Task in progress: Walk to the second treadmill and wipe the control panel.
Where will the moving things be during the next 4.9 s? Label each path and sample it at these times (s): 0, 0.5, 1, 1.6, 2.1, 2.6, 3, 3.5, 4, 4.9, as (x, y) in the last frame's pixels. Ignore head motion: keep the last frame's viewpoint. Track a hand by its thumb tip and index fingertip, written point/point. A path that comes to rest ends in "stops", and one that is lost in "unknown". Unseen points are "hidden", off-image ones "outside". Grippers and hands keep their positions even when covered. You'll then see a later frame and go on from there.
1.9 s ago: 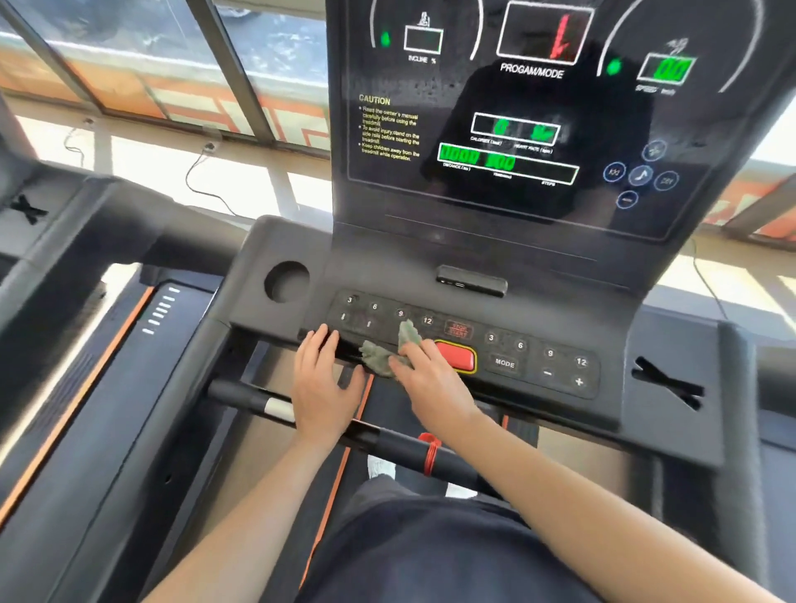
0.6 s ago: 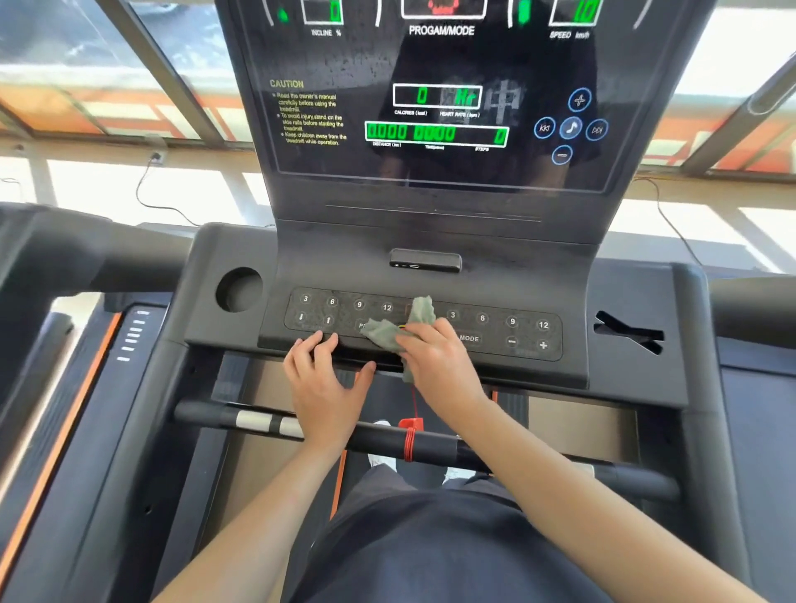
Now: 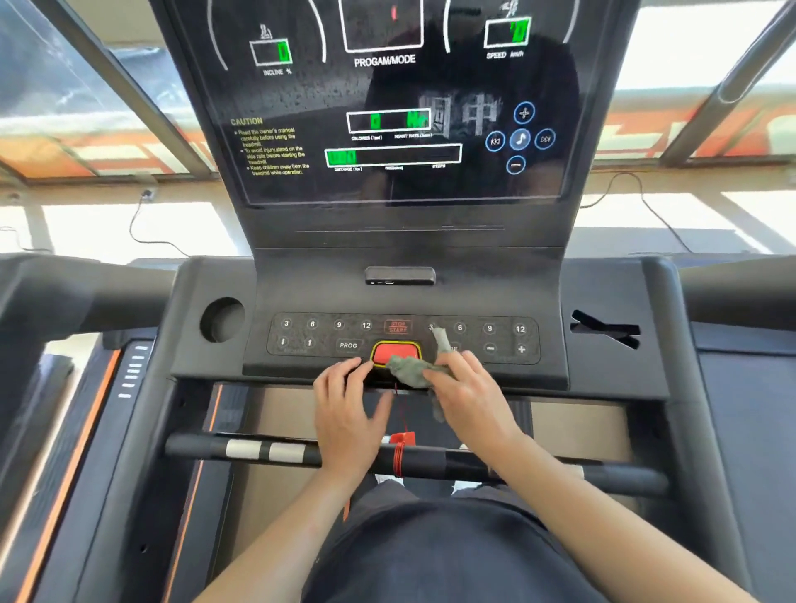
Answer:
green cleaning cloth: (418, 368) (508, 300) (500, 288) (489, 286) (481, 297) (498, 289) (475, 297) (446, 283) (488, 292) (514, 301)
left hand: (384, 392)/(365, 367) (387, 374)/(371, 347) (381, 377)/(369, 363) (376, 373)/(369, 354) (378, 374)/(379, 353) (377, 373)/(378, 352) (375, 372)/(379, 351) (364, 374)/(386, 351) (364, 374)/(382, 353) (487, 311)/(498, 296)
right hand: (443, 390)/(433, 380) (525, 305)/(516, 306) (509, 302)/(504, 289) (504, 289)/(494, 288) (498, 288)/(496, 291) (510, 287)/(504, 282) (483, 301)/(474, 298) (455, 294)/(447, 296) (489, 292)/(491, 276) (526, 318)/(509, 289)

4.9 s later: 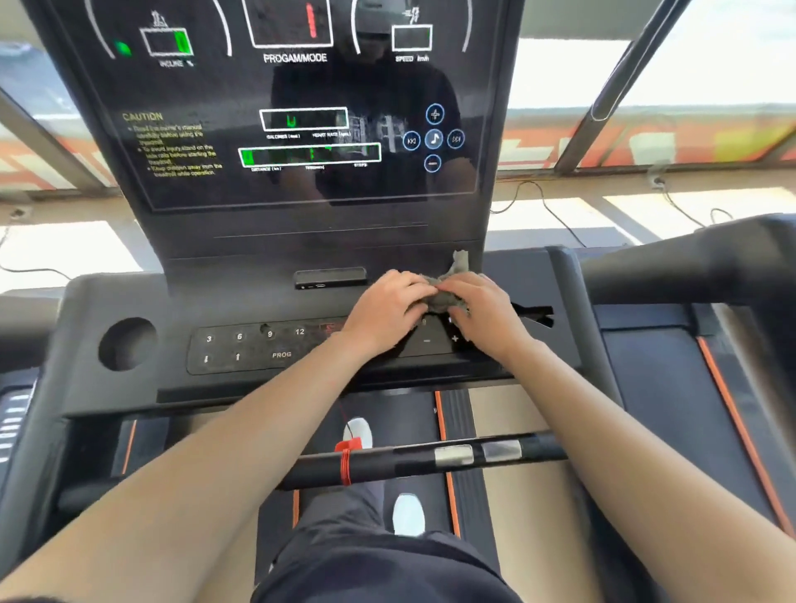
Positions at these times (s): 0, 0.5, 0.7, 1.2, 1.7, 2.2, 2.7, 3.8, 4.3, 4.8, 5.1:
green cleaning cloth: (444, 293) (460, 350) (438, 338) (392, 344) (419, 328) (426, 284) (418, 308) (436, 368) (350, 377) (233, 382) (180, 384)
left hand: (420, 306)/(429, 290) (432, 363)/(439, 356) (418, 341)/(426, 337) (328, 354)/(339, 342) (313, 388)/(329, 354) (402, 311)/(405, 305) (401, 324)/(394, 325) (412, 377)/(408, 381) (327, 390)/(328, 392) (213, 400)/(210, 398) (161, 402)/(156, 396)
right hand: (456, 309)/(438, 283) (469, 372)/(451, 351) (455, 353)/(441, 332) (403, 362)/(399, 342) (435, 333)/(432, 328) (420, 309)/(411, 291) (428, 323)/(415, 307) (441, 393)/(440, 375) (360, 392)/(360, 379) (244, 397)/(245, 393) (189, 397)/(190, 387)

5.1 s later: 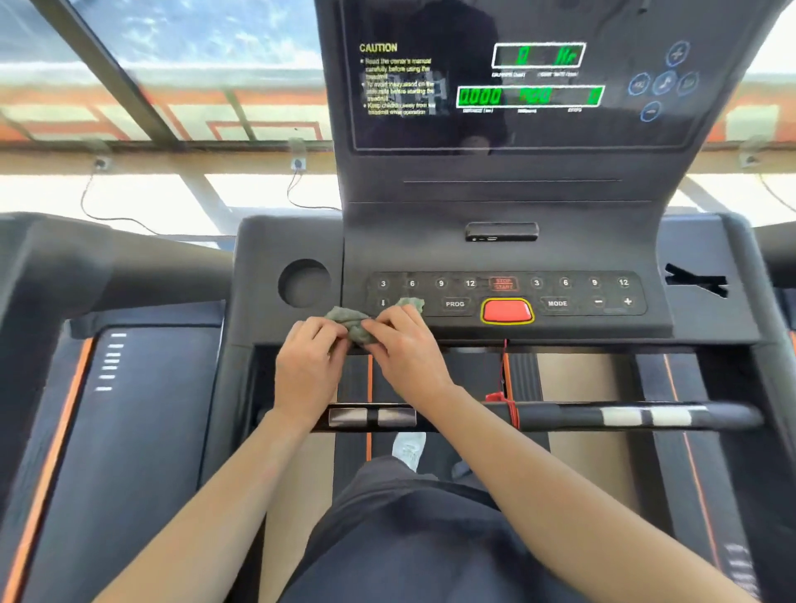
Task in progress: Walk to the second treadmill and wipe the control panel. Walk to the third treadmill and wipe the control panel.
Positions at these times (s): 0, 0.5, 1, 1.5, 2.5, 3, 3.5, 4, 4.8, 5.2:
green cleaning cloth: (361, 324) (438, 331) (579, 417) outside outside outside outside outside outside outside
left hand: (341, 341)/(339, 335) (415, 338)/(415, 338) (569, 388)/(573, 389) outside outside outside outside outside outside outside
right hand: (371, 337)/(371, 328) (451, 352)/(450, 336) (600, 417)/(600, 405) outside outside outside outside outside outside outside

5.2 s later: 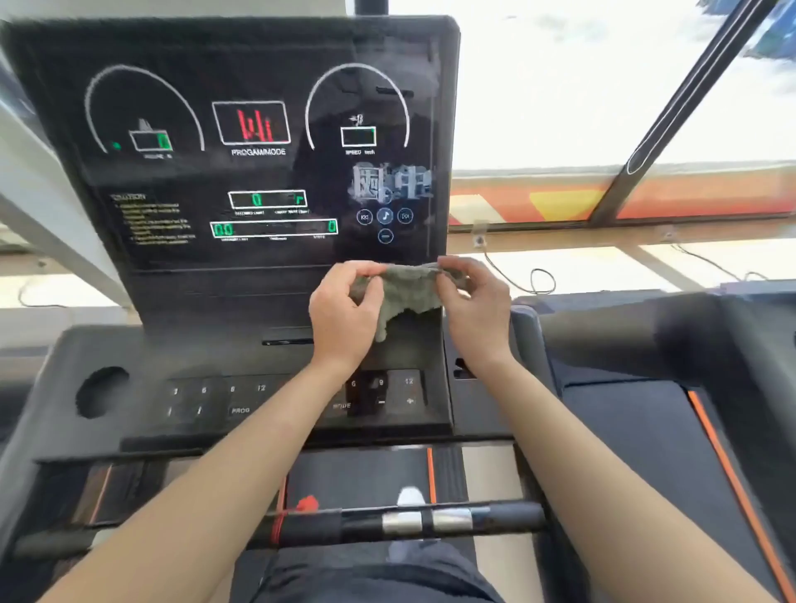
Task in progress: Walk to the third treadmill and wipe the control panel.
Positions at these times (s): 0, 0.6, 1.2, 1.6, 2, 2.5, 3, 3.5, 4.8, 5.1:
green cleaning cloth: (405, 292) (388, 246) (375, 126) (371, 101) (368, 239) (328, 120) (314, 182) (313, 235) (256, 256) (228, 208)
left hand: (373, 280)/(380, 271) (357, 245)/(353, 224) (336, 152)/(330, 110) (330, 133)/(326, 86) (326, 262)/(336, 221) (299, 153)/(284, 102) (288, 214)/(271, 167) (285, 258)/(269, 221) (211, 267)/(212, 263) (172, 215)/(178, 204)
right hand: (442, 279)/(437, 264) (398, 281)/(394, 236) (381, 163)/(386, 98) (375, 144)/(383, 70) (373, 271)/(375, 219) (339, 154)/(336, 92) (327, 212)/(325, 158) (330, 258)/(323, 210) (283, 284)/(261, 242) (256, 240)/(238, 186)

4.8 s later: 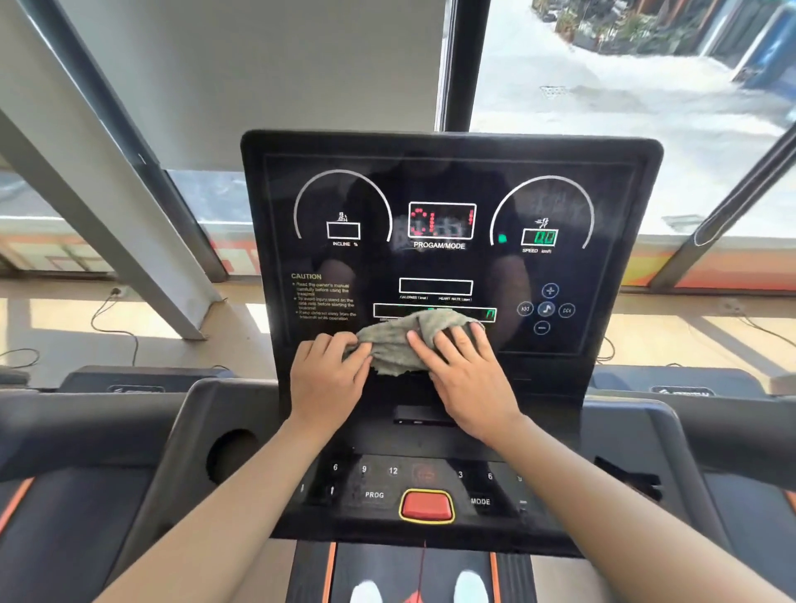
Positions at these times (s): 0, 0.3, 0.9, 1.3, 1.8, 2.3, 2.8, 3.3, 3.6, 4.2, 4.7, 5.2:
green cleaning cloth: (408, 341) (397, 295) (341, 187) (349, 316) (333, 295) (305, 173) (322, 298) (343, 377) (393, 377) (489, 371) (414, 269) (358, 348)
left hand: (364, 348)/(363, 343) (345, 300)/(348, 288) (318, 207)/(290, 177) (326, 333)/(306, 302) (322, 321)/(300, 273) (304, 205)/(259, 138) (310, 324)/(288, 274) (324, 379)/(321, 357) (370, 369)/(370, 366) (461, 366)/(458, 371) (362, 270)/(364, 262) (310, 352)/(315, 349)
right hand: (433, 370)/(417, 328) (417, 328)/(412, 276) (365, 224)/(351, 158) (371, 350)/(352, 300) (356, 320)/(337, 273) (319, 206)/(311, 137) (337, 326)/(327, 274) (371, 385)/(358, 364) (423, 380)/(416, 369) (501, 385)/(502, 364) (430, 283)/(431, 252) (390, 367)/(369, 339)

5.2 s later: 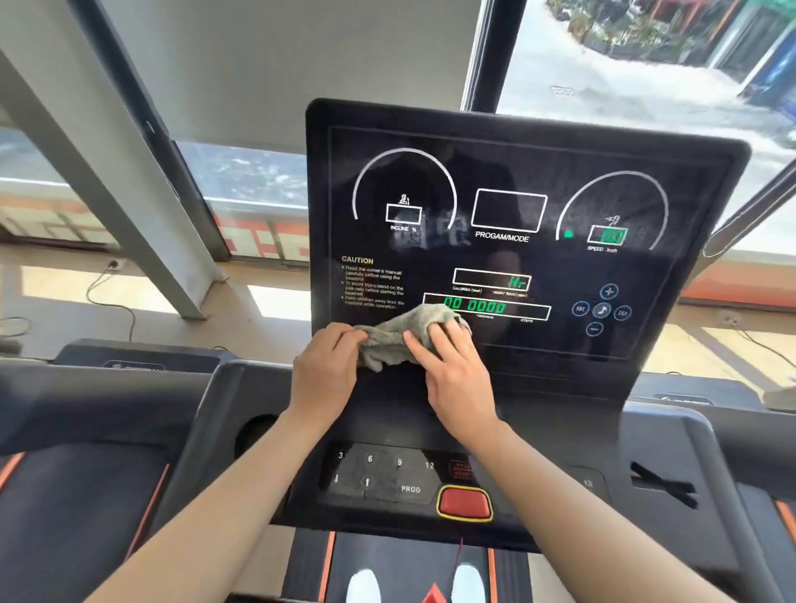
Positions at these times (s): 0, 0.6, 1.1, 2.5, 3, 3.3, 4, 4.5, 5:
green cleaning cloth: (403, 337) (397, 200) (459, 230) (630, 177) (601, 330) (572, 377) (559, 441) (545, 417) (568, 465)
left hand: (353, 338)/(358, 335) (338, 191)/(342, 183) (404, 233)/(402, 227) (568, 194)/(576, 163) (545, 328)/(555, 325) (528, 371)/(531, 370) (517, 449)/(522, 449) (520, 432)/(526, 409) (524, 464)/(540, 444)
right hand: (433, 358)/(415, 328) (424, 230)/(420, 182) (485, 262)/(479, 224) (656, 210)/(668, 166) (643, 343)/(625, 338) (603, 399)/(594, 389) (576, 479)/(568, 439) (562, 447)/(554, 424) (564, 495)/(564, 448)

